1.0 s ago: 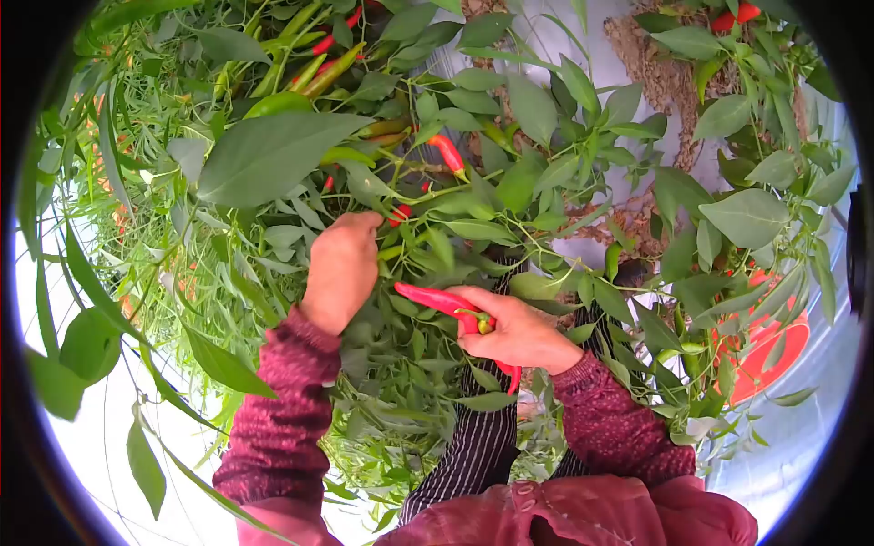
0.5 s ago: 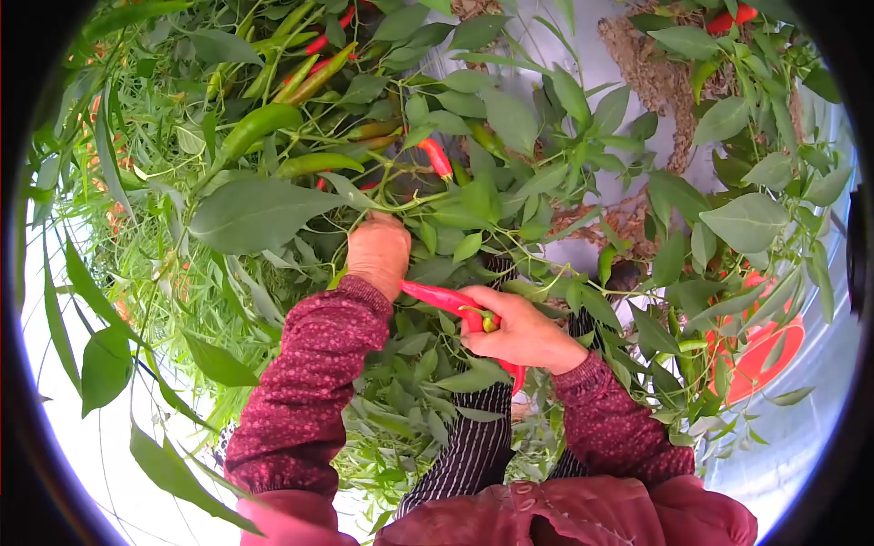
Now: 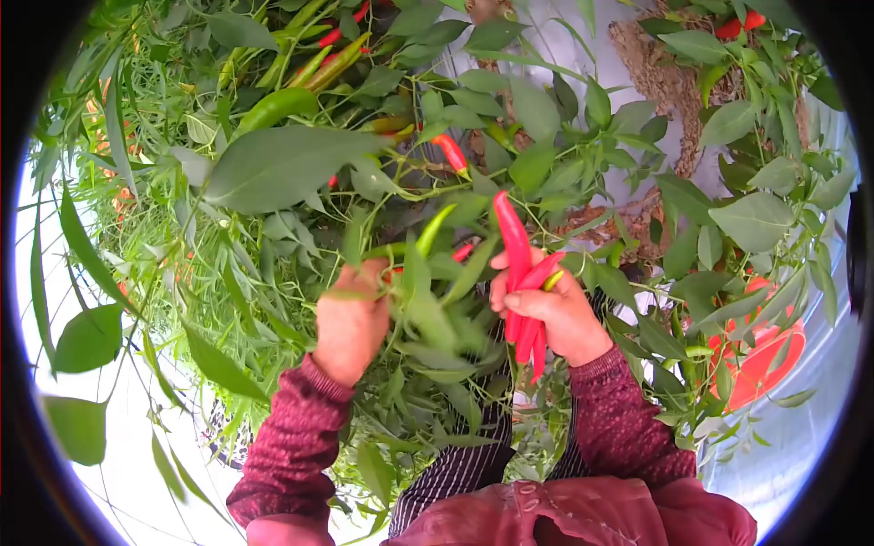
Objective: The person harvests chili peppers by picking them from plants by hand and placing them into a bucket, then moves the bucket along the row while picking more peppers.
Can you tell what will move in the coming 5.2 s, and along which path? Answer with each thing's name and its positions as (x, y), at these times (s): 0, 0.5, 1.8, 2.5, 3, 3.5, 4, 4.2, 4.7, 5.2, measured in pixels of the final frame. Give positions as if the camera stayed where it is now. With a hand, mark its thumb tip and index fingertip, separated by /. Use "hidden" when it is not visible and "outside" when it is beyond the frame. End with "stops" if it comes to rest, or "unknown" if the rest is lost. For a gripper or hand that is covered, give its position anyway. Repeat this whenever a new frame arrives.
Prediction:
bunch of red chili peppers: (523, 284) (539, 287) (508, 287) (523, 282) (527, 282) (531, 278) (525, 293) (510, 301) (529, 308) (522, 310)
red chili pepper: (403, 272) (490, 292) hidden hidden hidden hidden hidden hidden hidden hidden
red chili pepper: hidden hidden hidden (328, 176) (312, 208) (297, 241) (266, 230) (383, 297) (507, 326) hidden
left hand: (379, 283)/(379, 259) (470, 314)/(446, 305) (353, 200)/(372, 193) (302, 217)/(302, 212) (324, 183)/(313, 166) (295, 183)/(295, 183) (243, 270)/(250, 269) (339, 354)/(338, 332) (490, 264)/(503, 243) (540, 240)/(526, 224)
right hand: (505, 301)/(495, 265) (537, 300)/(517, 249) (495, 292)/(487, 261) (512, 284)/(503, 253) (515, 284)/(505, 251) (518, 280)/(507, 250) (505, 308)/(487, 273) (494, 318)/(475, 276) (509, 326)/(501, 274) (496, 331)/(483, 299)

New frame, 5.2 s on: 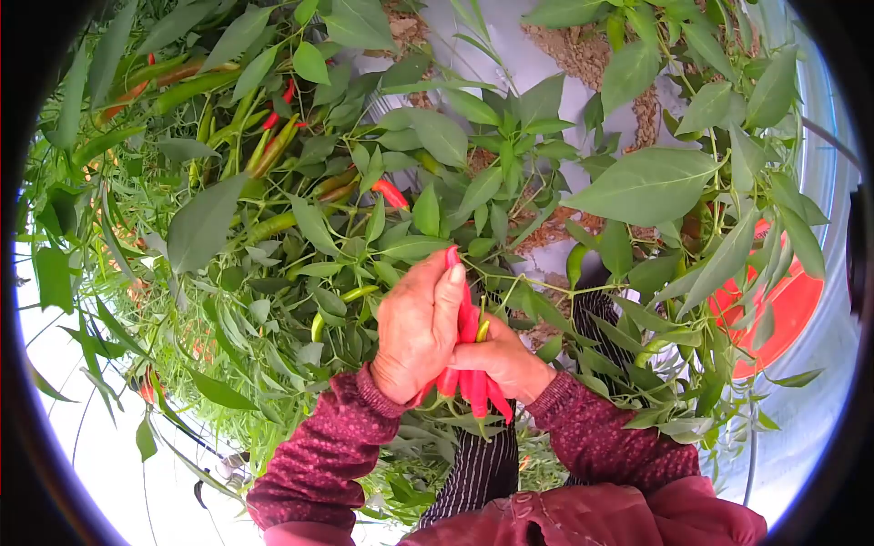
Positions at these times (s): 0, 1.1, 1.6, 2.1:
bunch of red chili peppers: (470, 334) (458, 311) (464, 304) (468, 302)
left hand: (457, 271)/(454, 255) (324, 195)/(324, 190) (352, 208)/(337, 185) (340, 203)/(325, 184)
right hand: (445, 359)/(434, 331) (446, 330)/(435, 298) (453, 320)/(445, 296) (456, 315)/(448, 294)

